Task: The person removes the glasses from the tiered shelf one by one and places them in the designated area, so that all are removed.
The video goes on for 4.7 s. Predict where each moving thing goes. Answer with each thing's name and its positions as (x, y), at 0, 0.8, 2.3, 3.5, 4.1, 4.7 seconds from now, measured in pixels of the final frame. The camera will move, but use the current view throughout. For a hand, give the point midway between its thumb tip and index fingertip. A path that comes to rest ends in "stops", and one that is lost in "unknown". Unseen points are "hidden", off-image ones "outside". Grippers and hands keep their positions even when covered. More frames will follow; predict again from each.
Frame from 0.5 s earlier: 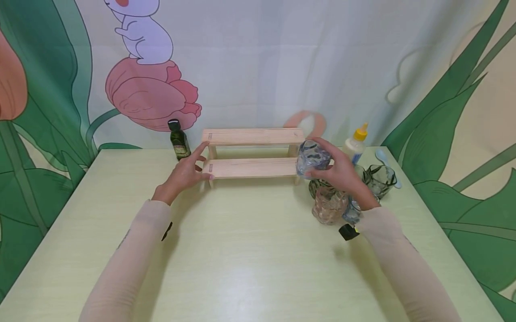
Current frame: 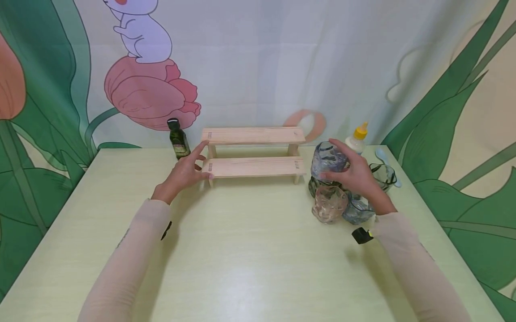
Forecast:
blue-gray faceted glass: (329, 162) (358, 169) (404, 192) (390, 203) stops
right hand: (320, 157) (348, 164) (392, 182) (376, 194) (376, 195) (383, 189)

